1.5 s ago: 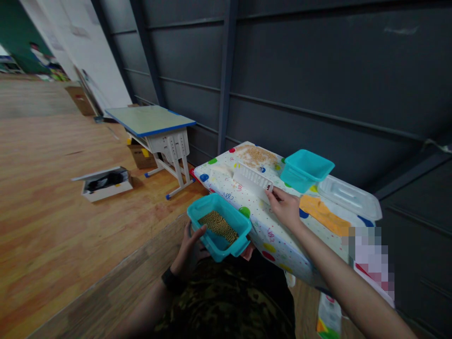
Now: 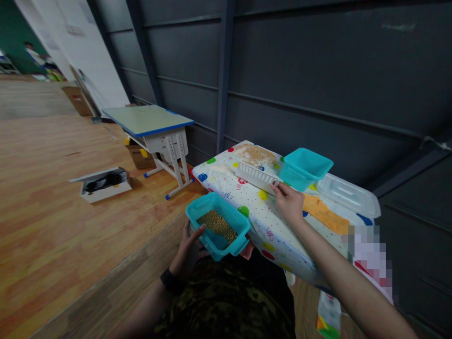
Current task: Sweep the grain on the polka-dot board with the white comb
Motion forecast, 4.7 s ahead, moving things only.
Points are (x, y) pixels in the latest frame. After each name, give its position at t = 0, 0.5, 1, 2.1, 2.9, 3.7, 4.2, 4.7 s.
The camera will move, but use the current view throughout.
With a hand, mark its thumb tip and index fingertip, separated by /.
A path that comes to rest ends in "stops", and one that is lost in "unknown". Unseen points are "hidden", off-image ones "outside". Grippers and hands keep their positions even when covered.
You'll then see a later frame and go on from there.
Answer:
white plastic comb: (257, 177) (258, 175) (255, 177) (252, 181) (251, 179) (248, 183) (247, 187) (255, 196)
right hand: (273, 185)/(270, 186) (272, 184)/(270, 186) (272, 185)/(269, 185) (269, 187)/(267, 186) (268, 189)/(264, 188) (266, 191)/(263, 192) (266, 194)/(263, 197) (276, 202)/(272, 205)

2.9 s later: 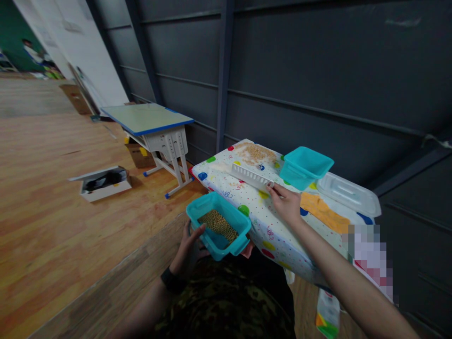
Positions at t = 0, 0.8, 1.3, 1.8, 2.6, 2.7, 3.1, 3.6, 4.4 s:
white plastic comb: (251, 178) (248, 182) (248, 186) (255, 195) (251, 194) (253, 198) (256, 195) (266, 200) (263, 191)
right hand: (268, 188)/(265, 187) (267, 190)/(263, 191) (266, 193)/(263, 196) (276, 201)/(273, 204) (270, 204)/(267, 206) (273, 205)/(270, 207) (275, 202)/(273, 204) (286, 212)/(284, 214) (280, 197)/(278, 199)

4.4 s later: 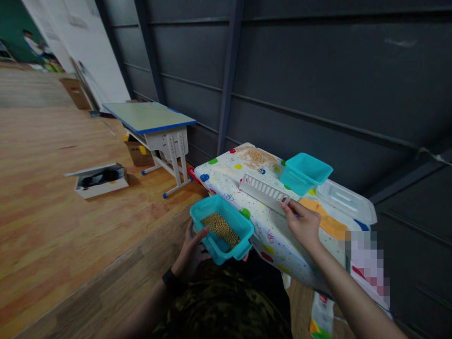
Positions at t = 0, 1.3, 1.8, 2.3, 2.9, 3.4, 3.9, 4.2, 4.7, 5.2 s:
white plastic comb: (264, 194) (255, 183) (243, 177) (246, 165) (268, 179) (248, 170) (241, 164) (236, 171) (239, 164) (239, 162)
right hand: (282, 201)/(279, 203) (268, 190)/(270, 192) (252, 179)/(260, 182) (255, 168)/(260, 170) (273, 190)/(270, 193) (248, 184)/(247, 185) (243, 177)/(241, 178) (243, 178)/(241, 178) (242, 175)/(239, 176) (248, 172)/(246, 174)

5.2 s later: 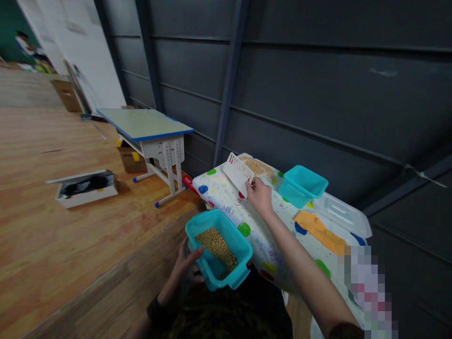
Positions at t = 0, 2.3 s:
white plastic comb: (238, 174) (252, 175)
teal plastic tub with beans: (219, 248) (224, 260)
right hand: (247, 184)/(245, 186) (259, 177)/(261, 182)

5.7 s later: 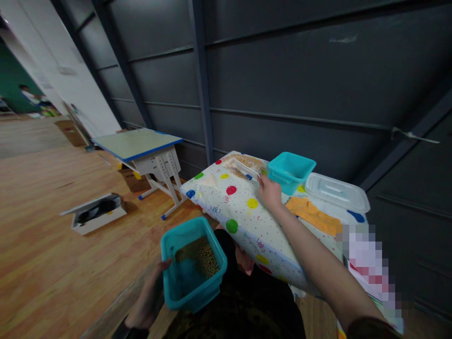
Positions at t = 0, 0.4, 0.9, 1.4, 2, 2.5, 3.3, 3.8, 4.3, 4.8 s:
white plastic comb: (245, 170) (245, 175) (242, 179) (238, 181) (248, 172) (246, 173) (226, 176) (231, 176) (255, 170) (243, 178)
teal plastic tub with beans: (193, 264) (197, 253) (206, 257) (211, 263) (207, 259) (206, 260) (209, 262) (210, 262) (199, 254) hidden
left hand: (177, 260)/(176, 252) (175, 249)/(178, 238) (183, 247)/(187, 233) (188, 252)/(187, 235) (186, 250)/(187, 234) (184, 250)/(187, 236) (179, 254)/(187, 236) (181, 254)/(188, 237) (184, 256)/(181, 237) unknown
right hand: (260, 181)/(256, 177) (259, 182)/(252, 178) (258, 184)/(250, 181) (256, 185)/(247, 182) (262, 180)/(261, 183) (258, 184)/(259, 187) (229, 187)/(226, 196) (234, 186)/(231, 193) (259, 182)/(260, 187) (256, 187)/(258, 191)

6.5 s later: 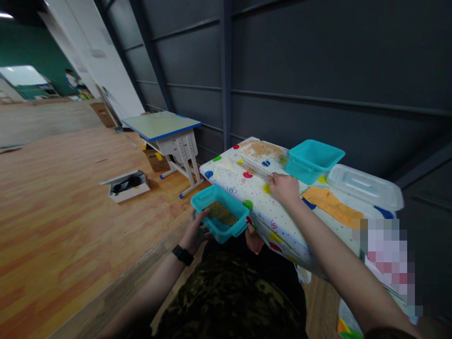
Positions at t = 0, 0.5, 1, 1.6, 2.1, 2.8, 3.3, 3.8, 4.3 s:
white plastic comb: (256, 169) (252, 169) (248, 171) (252, 173) (253, 174) (253, 169) (267, 177) (281, 169) (284, 182)
teal plastic tub with beans: (220, 213) (221, 213) (221, 212) (220, 213) (223, 215) (225, 216) stops
left hand: (211, 209)/(205, 206) (211, 208)/(204, 204) (211, 208)/(204, 205) (211, 210)/(204, 206) (213, 211)/(205, 206) (217, 211)/(208, 205) stops
right hand: (271, 177)/(272, 181) (265, 179)/(267, 182) (263, 181)/(265, 188) (266, 181)/(268, 187) (265, 182)/(269, 191) (262, 176)/(271, 188) (276, 179)/(284, 189) (294, 175)/(299, 186) (298, 192)/(303, 205)

